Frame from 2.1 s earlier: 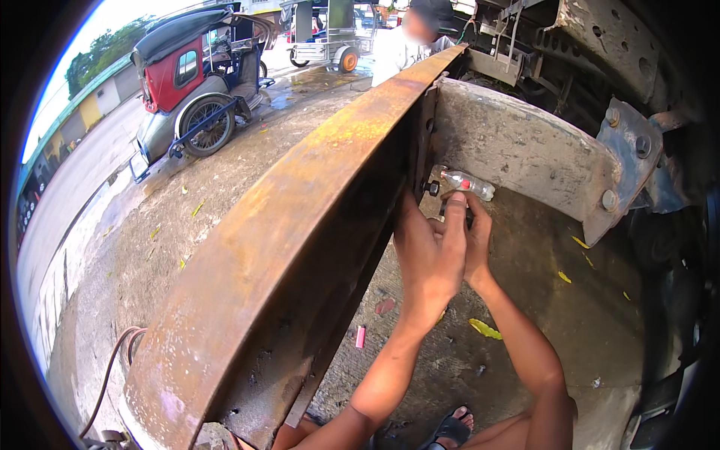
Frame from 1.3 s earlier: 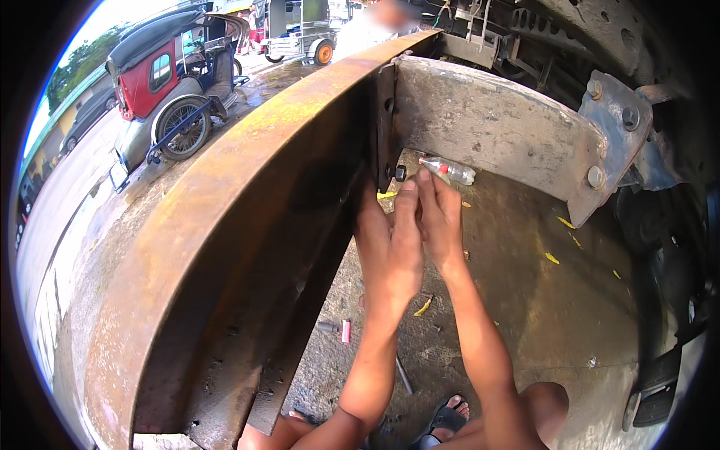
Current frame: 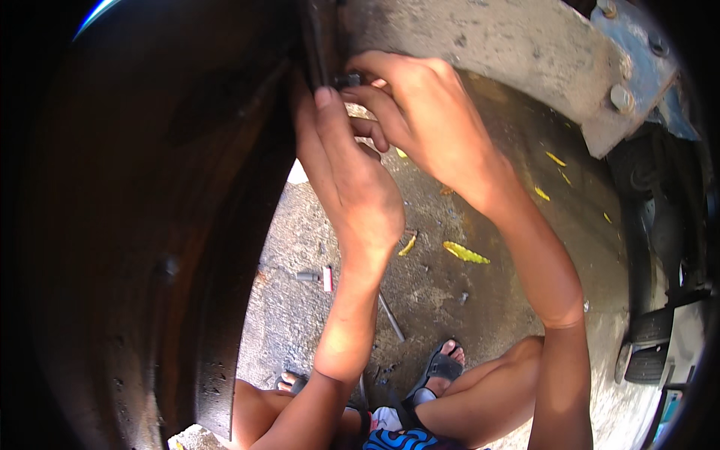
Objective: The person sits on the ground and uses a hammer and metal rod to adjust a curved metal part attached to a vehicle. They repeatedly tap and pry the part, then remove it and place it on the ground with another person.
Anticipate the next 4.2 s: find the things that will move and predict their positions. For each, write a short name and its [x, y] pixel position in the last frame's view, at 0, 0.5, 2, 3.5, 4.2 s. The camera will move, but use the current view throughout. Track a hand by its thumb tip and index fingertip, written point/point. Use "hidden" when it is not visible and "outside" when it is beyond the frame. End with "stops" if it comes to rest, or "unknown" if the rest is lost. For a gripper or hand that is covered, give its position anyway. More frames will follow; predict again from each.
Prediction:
left hand: [316, 86]/[352, 81] [338, 90]/[353, 90] [333, 95]/[331, 78] [326, 97]/[340, 87] [328, 95]/[343, 86]
right hand: [360, 100]/[361, 83] [350, 94]/[363, 77] [355, 101]/[365, 84] [365, 94]/[362, 55] [354, 99]/[360, 87]

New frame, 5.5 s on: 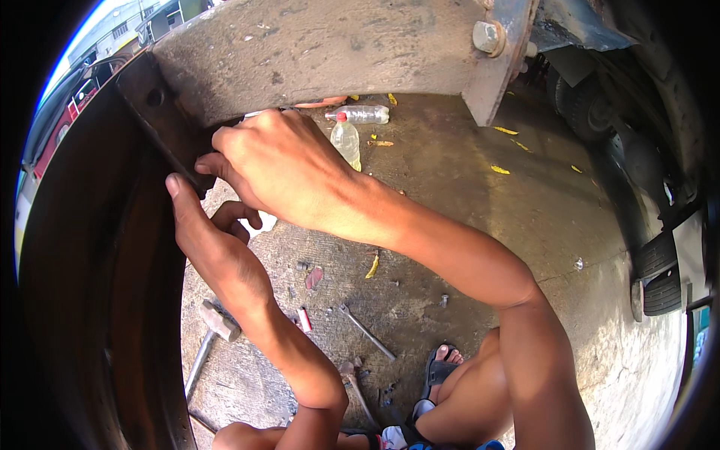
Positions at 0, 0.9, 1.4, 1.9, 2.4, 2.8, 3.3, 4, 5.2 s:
black hex bolt: hidden [233, 150] [232, 152] [233, 153] [230, 154] [216, 154] [192, 164] hidden hidden
left hand: [171, 173]/[217, 169] [266, 213]/[215, 194] [227, 196]/[248, 159] [228, 197]/[246, 163] [222, 171]/[240, 147] [198, 168]/[223, 144] [196, 168]/[203, 143] [162, 179]/[164, 152] [97, 269]/[94, 262]
right hand: [211, 169]/[238, 162] [238, 164]/[239, 137] [253, 160]/[230, 125] [249, 162]/[229, 129] [249, 159]/[230, 130] [336, 226]/[333, 182] [440, 261]/[447, 254] [355, 247]/[354, 239] [379, 198]/[371, 198]

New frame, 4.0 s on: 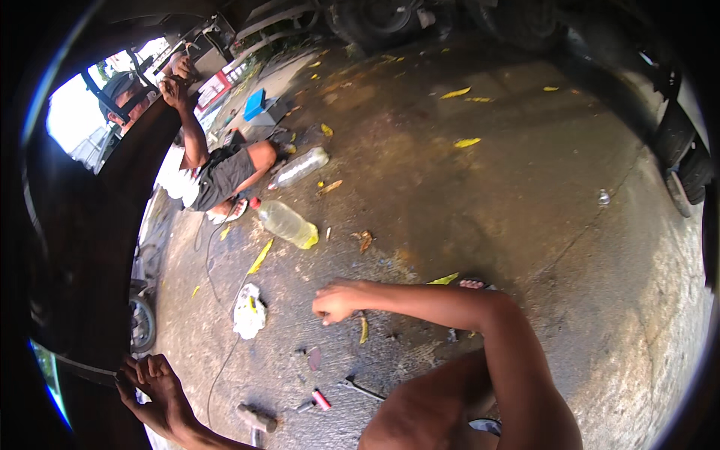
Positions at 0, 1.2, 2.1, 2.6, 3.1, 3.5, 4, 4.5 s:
locking pliers: hidden hidden [272, 124] [272, 124] [272, 124] [272, 124] [272, 124] [268, 159]
left hand: [117, 377]/[110, 357] [118, 436]/[118, 428] [195, 405]/[192, 405] outside outside outside outside [199, 405]/[221, 413]
right hand: [328, 326]/[325, 316] [318, 274]/[316, 274] [312, 139]/[313, 137] unknown

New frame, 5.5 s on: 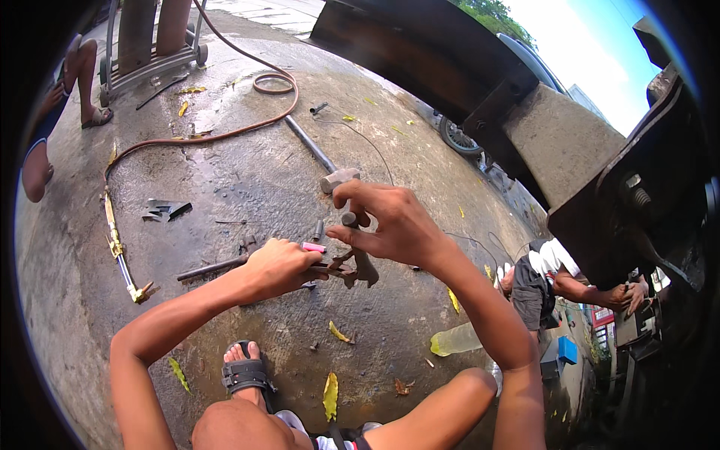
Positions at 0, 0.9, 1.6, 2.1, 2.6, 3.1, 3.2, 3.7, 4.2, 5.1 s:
locking pliers: [358, 253] [358, 108] [391, 62] [416, 35] [419, 49] [422, 51] [423, 51] [426, 57] [416, 66] [415, 64]
left hand: [322, 280]/[307, 267] [305, 149]/[304, 64] [336, 111]/[374, 55] [377, 90]/[415, 57] [362, 105]/[415, 55] [371, 106]/[414, 68] [378, 102]/[414, 63] [386, 88]/[417, 56] [390, 79]/[421, 45] [414, 51]/[379, 53]
right hand: [347, 229]/[354, 207] [376, 119]/[358, 121] [442, 131]/[410, 125] [457, 123]/[422, 120] [452, 155]/[407, 131] [430, 98]/[410, 106] [428, 96]/[406, 104] [416, 94]/[386, 99] [444, 73]/[406, 75] [436, 68]/[401, 74]

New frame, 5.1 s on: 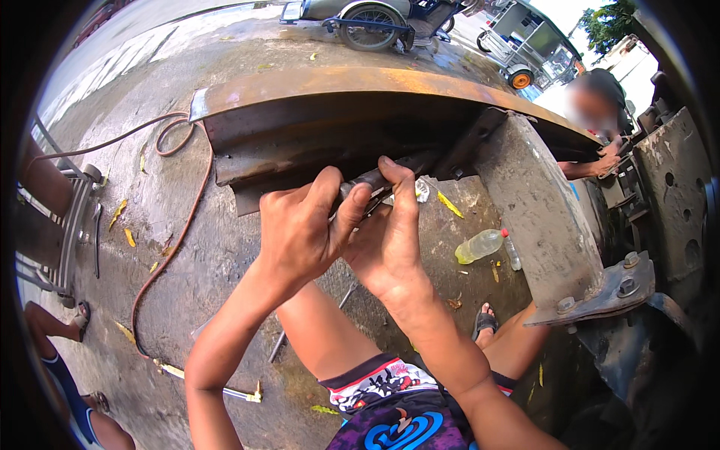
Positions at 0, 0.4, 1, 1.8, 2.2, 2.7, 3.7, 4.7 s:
locking pliers: [380, 186] [379, 183] [378, 183] [365, 186] [376, 178] [387, 170] [401, 165] [391, 169]
left hand: [382, 192]/[340, 199] [367, 202]/[328, 199] [363, 212]/[353, 173] [343, 219]/[343, 161] [349, 222]/[367, 152] [344, 204]/[374, 156] [343, 174]/[375, 146] [351, 169]/[366, 144]
right hand: [396, 162]/[363, 183] [390, 162]/[365, 186] [397, 159]/[364, 178] [383, 163]/[351, 166] [389, 154]/[348, 160] [454, 180]/[447, 181] [459, 170]/[457, 180] [374, 176]/[391, 143]

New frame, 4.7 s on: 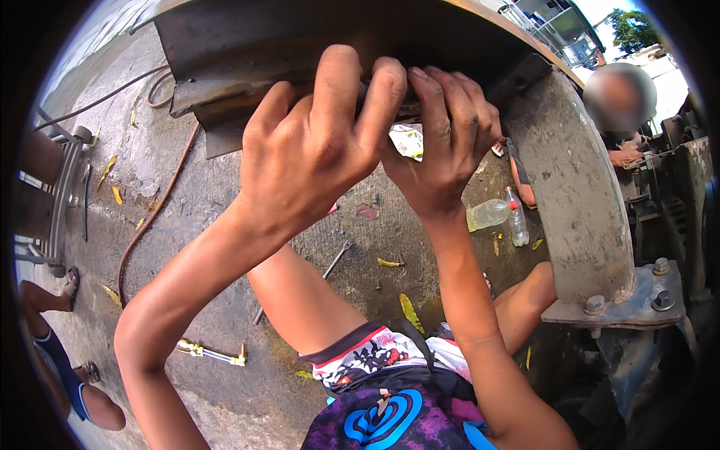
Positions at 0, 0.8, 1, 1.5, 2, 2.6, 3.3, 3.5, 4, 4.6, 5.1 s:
locking pliers: [405, 107] [377, 106] [376, 105] [375, 106] [371, 107] [377, 111] [351, 112] [343, 114] [352, 135] [372, 149] [367, 152]
left hand: [352, 102]/[375, 69] [320, 116]/[335, 74] [354, 100]/[328, 89] [357, 100]/[321, 95] [345, 105]/[314, 102] [298, 116]/[295, 146] [300, 83]/[312, 100] [304, 87]/[322, 113] [376, 190]/[297, 118] [334, 305]/[342, 148] [366, 151]/[351, 103]
right hand: [381, 117]/[408, 73] [378, 130]/[391, 81] [380, 129]/[389, 83] [378, 128]/[387, 85] [378, 127]/[385, 83] [383, 129]/[387, 88] [362, 118]/[365, 82] [341, 103]/[351, 78] [344, 115]/[343, 104] [354, 103]/[366, 94] [341, 115]/[355, 98]

